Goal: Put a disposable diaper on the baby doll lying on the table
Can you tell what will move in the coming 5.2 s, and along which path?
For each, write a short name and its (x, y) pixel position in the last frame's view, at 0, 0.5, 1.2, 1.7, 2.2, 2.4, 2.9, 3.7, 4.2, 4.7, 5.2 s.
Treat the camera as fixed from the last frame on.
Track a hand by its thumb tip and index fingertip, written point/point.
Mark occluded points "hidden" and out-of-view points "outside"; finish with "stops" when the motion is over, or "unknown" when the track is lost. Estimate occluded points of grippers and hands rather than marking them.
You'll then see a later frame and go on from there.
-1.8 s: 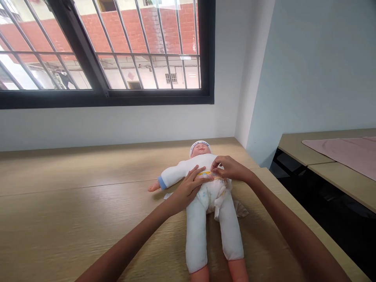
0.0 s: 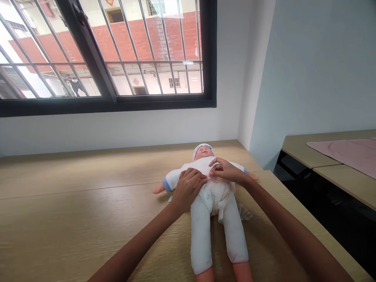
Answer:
left hand: (206, 179)/(207, 182) (207, 179)/(207, 182) (208, 178)/(211, 177) (209, 182)/(211, 182) (207, 186)/(210, 186) (207, 189)/(211, 185) (209, 198)/(213, 186) (210, 198)/(212, 187) (211, 198)/(214, 188) (209, 195)/(214, 186) (217, 198)/(217, 186)
right hand: (211, 175)/(211, 168) (211, 175)/(211, 167) (210, 172)/(212, 168) (210, 175)/(215, 169) (216, 170)/(218, 167) (215, 169)/(213, 167) (212, 179)/(204, 178) (212, 180)/(203, 178) (211, 179)/(205, 175) (210, 177)/(208, 173) (223, 160)/(222, 152)

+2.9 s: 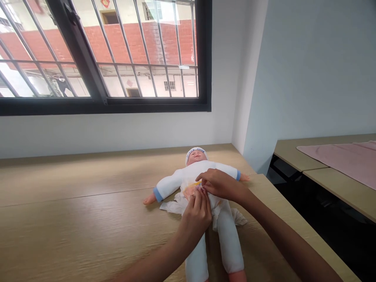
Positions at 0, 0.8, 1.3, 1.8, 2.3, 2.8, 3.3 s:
white disposable diaper: (206, 200) (205, 200) (204, 200) (205, 201) (204, 196) (197, 198) (197, 199)
left hand: (202, 204)/(206, 191) (202, 205)/(205, 192) (204, 205)/(207, 193) (202, 202)/(207, 192) (210, 205)/(210, 192) (196, 222)/(204, 204) (231, 242)/(226, 236)
right hand: (205, 185)/(197, 184) (205, 186)/(196, 184) (205, 184)/(198, 180) (204, 183)/(201, 178) (216, 165)/(216, 157) (230, 191)/(228, 190) (220, 208)/(219, 204)

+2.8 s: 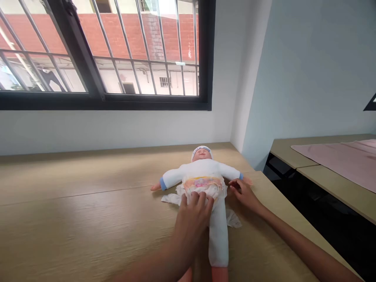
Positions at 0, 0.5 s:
left hand: (203, 214)/(209, 199) (236, 231)/(231, 226)
right hand: (232, 186)/(230, 185) (223, 202)/(221, 198)

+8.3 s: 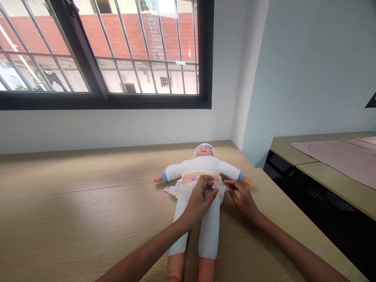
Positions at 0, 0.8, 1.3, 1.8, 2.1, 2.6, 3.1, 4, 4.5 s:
white disposable diaper: (198, 187) (196, 187) (200, 185) (197, 185) (197, 186) (197, 186) (198, 186) (199, 189) (217, 187)
left hand: (218, 189)/(214, 183) (212, 183)/(208, 182) (222, 202)/(223, 194) (223, 202)/(222, 194) (222, 201)/(219, 183) (224, 203)/(221, 186) (226, 203)/(217, 178) (182, 183)/(185, 183) (202, 188)/(202, 186)
right hand: (228, 188)/(224, 184) (214, 188)/(214, 186) (221, 172)/(220, 174) (209, 175)/(208, 170) (208, 176)/(208, 170) (215, 165)/(214, 161) (270, 152)/(267, 144) (245, 160)/(239, 150) (212, 190)/(206, 176)

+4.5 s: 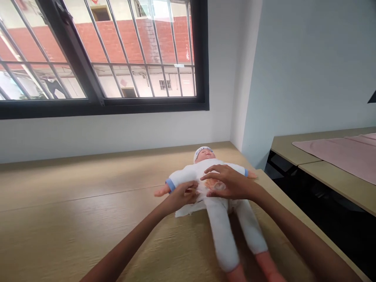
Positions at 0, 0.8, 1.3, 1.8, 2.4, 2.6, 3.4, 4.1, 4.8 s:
white disposable diaper: (215, 193) (220, 191) (222, 190) (222, 189) (222, 190) (222, 190) (223, 191) (222, 194) (217, 197)
left hand: (200, 194)/(200, 192) (206, 211)/(196, 219) (196, 178)/(201, 199) (199, 195)/(198, 185) (190, 194)/(189, 194) (188, 195)/(189, 195) (186, 200)/(188, 203) unknown
right hand: (210, 197)/(203, 182) (211, 197)/(206, 181) (199, 204)/(195, 191) (201, 191)/(210, 192) (205, 183)/(207, 185) (206, 184)/(207, 183) (202, 211)/(197, 201) (229, 198)/(216, 172) (216, 208)/(209, 175)

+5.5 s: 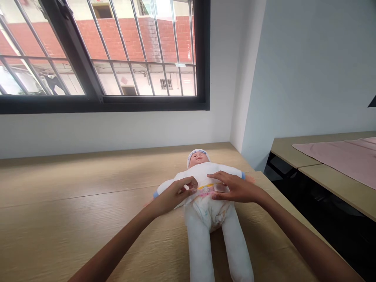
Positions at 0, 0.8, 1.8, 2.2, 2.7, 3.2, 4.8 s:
white disposable diaper: (209, 205) (211, 204) (212, 207) (211, 207) (210, 207) (210, 207) (203, 200)
left hand: (196, 190)/(195, 193) (197, 192)/(192, 194) (201, 195)/(194, 197) (203, 195)/(197, 194) (201, 192)/(188, 199) (201, 191)/(193, 196) unknown
right hand: (213, 199)/(206, 177) (216, 189)/(212, 184) (215, 188)/(216, 190) (213, 188)/(213, 188) (213, 186)/(212, 182) (216, 185)/(228, 189) (236, 185)/(243, 183)

